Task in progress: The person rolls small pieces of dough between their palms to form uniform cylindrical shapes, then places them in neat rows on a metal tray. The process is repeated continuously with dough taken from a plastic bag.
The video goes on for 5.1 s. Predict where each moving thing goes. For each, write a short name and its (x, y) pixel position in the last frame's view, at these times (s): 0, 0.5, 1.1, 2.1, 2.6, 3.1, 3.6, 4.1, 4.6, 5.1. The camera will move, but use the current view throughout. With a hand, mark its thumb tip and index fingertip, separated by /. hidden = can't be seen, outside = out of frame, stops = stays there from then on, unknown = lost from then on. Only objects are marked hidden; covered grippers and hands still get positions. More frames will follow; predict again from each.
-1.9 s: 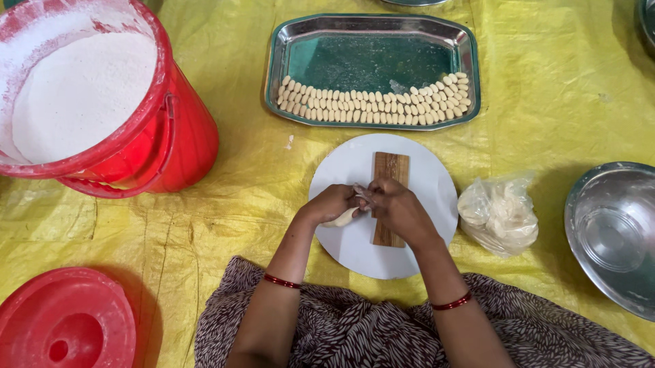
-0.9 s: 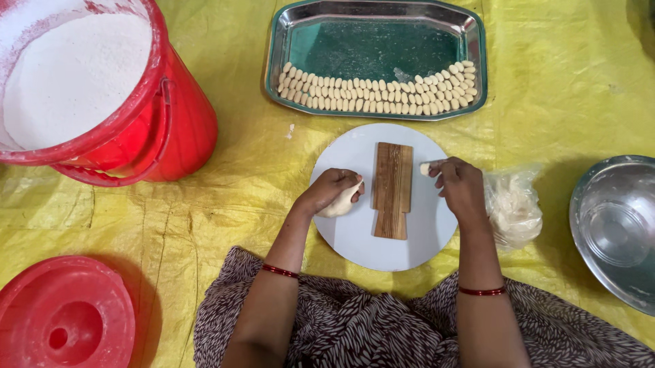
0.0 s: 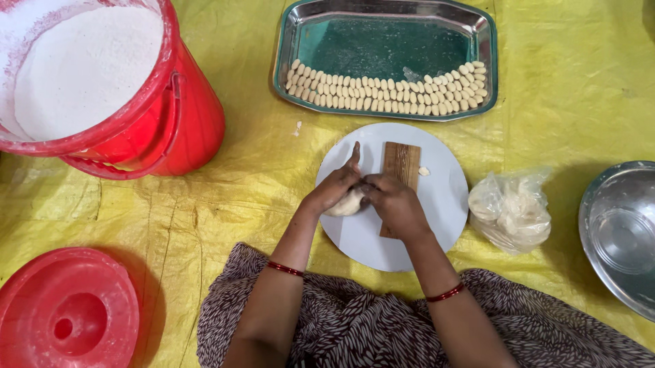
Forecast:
small dough piece: hidden (369, 182) (387, 192) (437, 179) stops
small dough piece: hidden hidden hidden hidden (379, 181) (408, 170) (440, 158) (444, 161) (439, 150) (439, 150)
left hand: (363, 169)/(355, 144) (374, 186)/(373, 193) (370, 185)/(369, 196) (373, 194)/(360, 144) (376, 186)/(374, 194) (375, 186)/(372, 195) (373, 179)/(368, 196) (365, 166)/(371, 153) (366, 169)/(367, 147) (374, 190)/(366, 151)
right hand: (366, 195)/(363, 188) (390, 193)/(376, 179) (394, 184)/(388, 188) (373, 202)/(364, 182) (386, 186)/(384, 174) (383, 192)/(380, 185) (449, 161)/(440, 159) (446, 162)/(448, 158) (371, 201)/(364, 189) (382, 198)/(373, 183)

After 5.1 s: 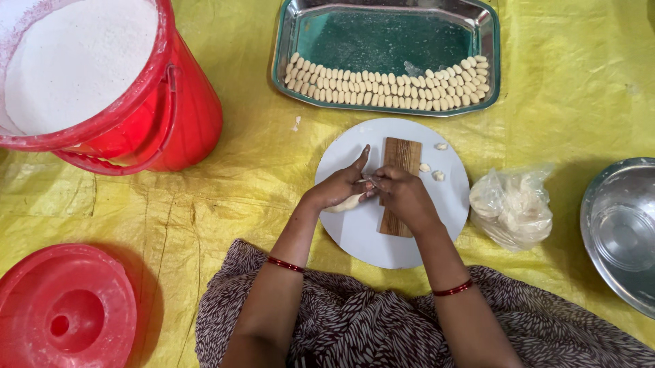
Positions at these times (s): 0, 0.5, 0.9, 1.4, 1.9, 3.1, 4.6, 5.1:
large dough lump: (345, 202) (345, 202) (344, 198) (338, 198) (329, 197) stops
small dough piece: hidden hidden (379, 189) (363, 179) (368, 193) hidden (355, 199) (348, 195)
left hand: (373, 185)/(365, 147) (373, 183)/(369, 146) (364, 177)/(367, 144) (342, 138)/(356, 119) (358, 174)/(384, 151) (355, 180)/(384, 151) (324, 142)/(386, 133) (313, 139)/(357, 123)
right hand: (382, 194)/(373, 179) (381, 196)/(373, 182) (381, 178)/(378, 180) (357, 202)/(346, 184) (352, 178)/(371, 128) (329, 199)/(358, 141) (362, 190)/(357, 157) (351, 203)/(355, 182)

